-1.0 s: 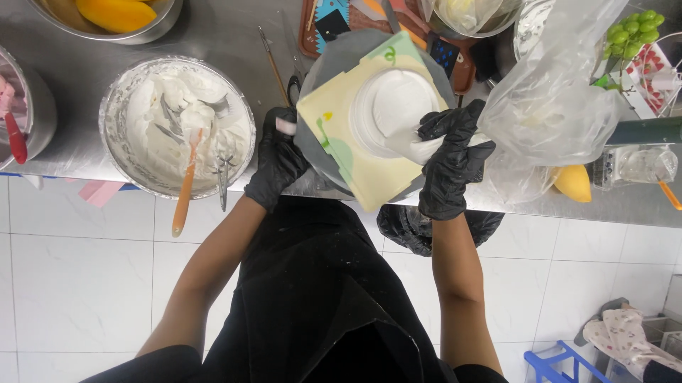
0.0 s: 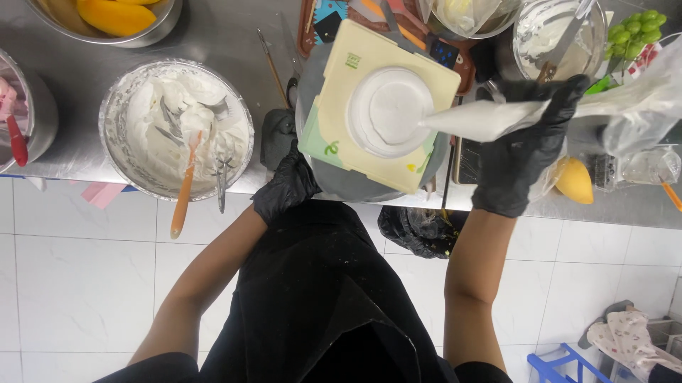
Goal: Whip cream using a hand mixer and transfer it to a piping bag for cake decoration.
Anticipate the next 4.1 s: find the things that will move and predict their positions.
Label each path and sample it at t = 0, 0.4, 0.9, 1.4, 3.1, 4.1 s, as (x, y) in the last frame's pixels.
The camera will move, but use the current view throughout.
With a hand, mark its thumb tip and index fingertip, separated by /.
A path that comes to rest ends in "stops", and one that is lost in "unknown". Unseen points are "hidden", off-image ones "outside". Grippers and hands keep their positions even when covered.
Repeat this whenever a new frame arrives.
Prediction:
clear piping bag of white cream: (522, 113) (505, 89) (488, 91) (507, 106) (302, 113) (273, 54)
left hand: (295, 137)/(322, 139) (292, 136)/(323, 140) (285, 125)/(311, 121) (284, 135)/(311, 134) (293, 172)/(302, 164) (239, 184)/(228, 133)
right hand: (560, 97)/(542, 85) (483, 76)/(463, 77) (459, 84)/(431, 100) (475, 106)/(457, 115) (301, 134)/(292, 125) (252, 71)/(248, 64)

